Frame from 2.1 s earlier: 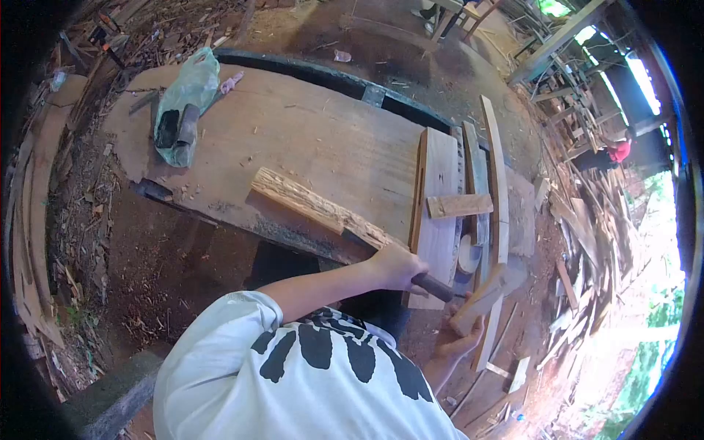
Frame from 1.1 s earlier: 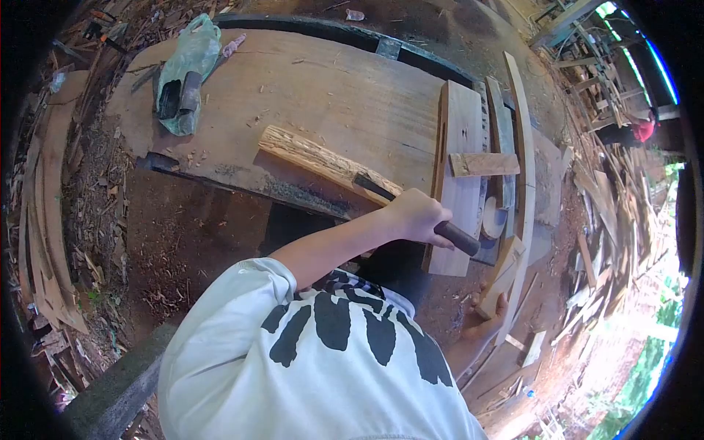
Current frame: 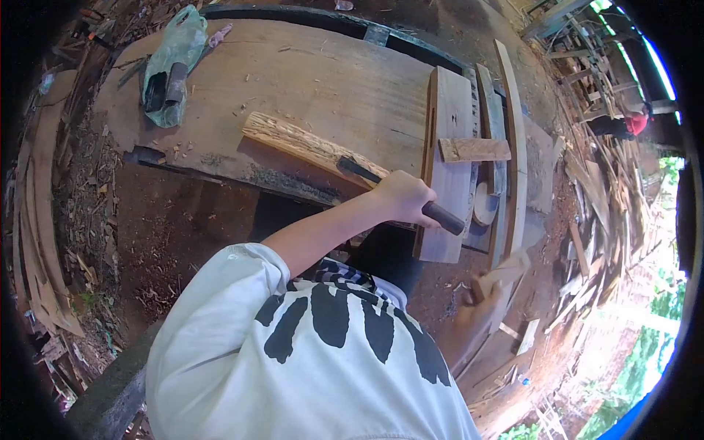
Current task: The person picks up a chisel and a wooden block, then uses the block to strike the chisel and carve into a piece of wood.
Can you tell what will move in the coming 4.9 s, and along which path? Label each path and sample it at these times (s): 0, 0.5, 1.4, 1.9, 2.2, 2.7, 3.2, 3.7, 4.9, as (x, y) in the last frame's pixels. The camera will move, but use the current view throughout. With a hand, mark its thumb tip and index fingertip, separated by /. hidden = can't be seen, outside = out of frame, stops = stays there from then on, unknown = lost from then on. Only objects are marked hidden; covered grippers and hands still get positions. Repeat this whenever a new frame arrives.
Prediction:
chisel with dark handle: (403, 196) (402, 193) (397, 191) (397, 189) stops
wooden striking block: (500, 276) (479, 259) (473, 255) (499, 265) (514, 270) (501, 268) (462, 241) (501, 261) (505, 269)
left hand: (434, 230)/(419, 206) (434, 227)/(417, 202) (407, 207)/(413, 200) (403, 205)/(410, 199) (405, 204)/(410, 198) (403, 208)/(411, 197) (406, 195)/(410, 186) stops
right hand: (497, 283)/(492, 274) (485, 274)/(475, 265) (476, 268)/(468, 262) (489, 262)/(478, 258) (517, 277)/(504, 270) (508, 279)/(492, 272) (472, 257)/(460, 254) (494, 262)/(477, 257) (488, 269)/(477, 264)

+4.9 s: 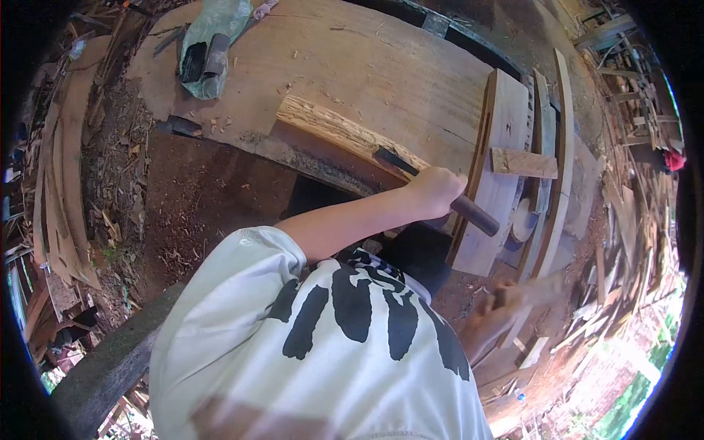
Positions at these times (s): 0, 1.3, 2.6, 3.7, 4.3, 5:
wooden striking block: (530, 294) (518, 267) (493, 253) (496, 249) (504, 253) (519, 259)
right hand: (514, 290)/(505, 283) (508, 278)/(499, 274) (510, 278)/(502, 274) (498, 270)/(485, 264) (499, 273)/(491, 273) (512, 276)/(504, 269)

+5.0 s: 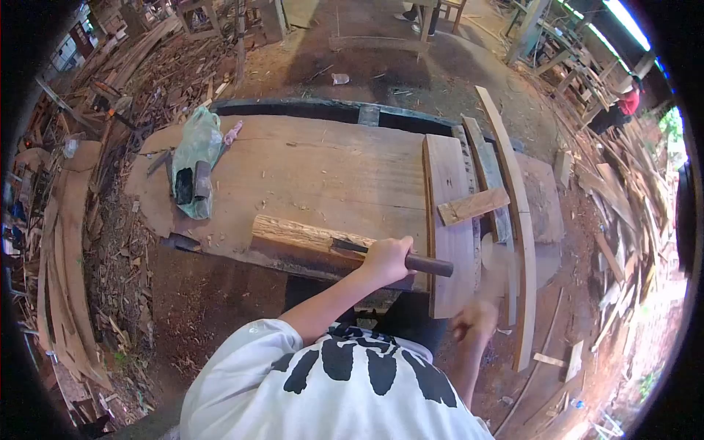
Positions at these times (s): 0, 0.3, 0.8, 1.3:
wooden striking block: (487, 286) (463, 288) (475, 285) (507, 282)
right hand: (486, 302)/(478, 300) (466, 305)/(459, 305) (466, 305)/(457, 305) (492, 298)/(478, 302)

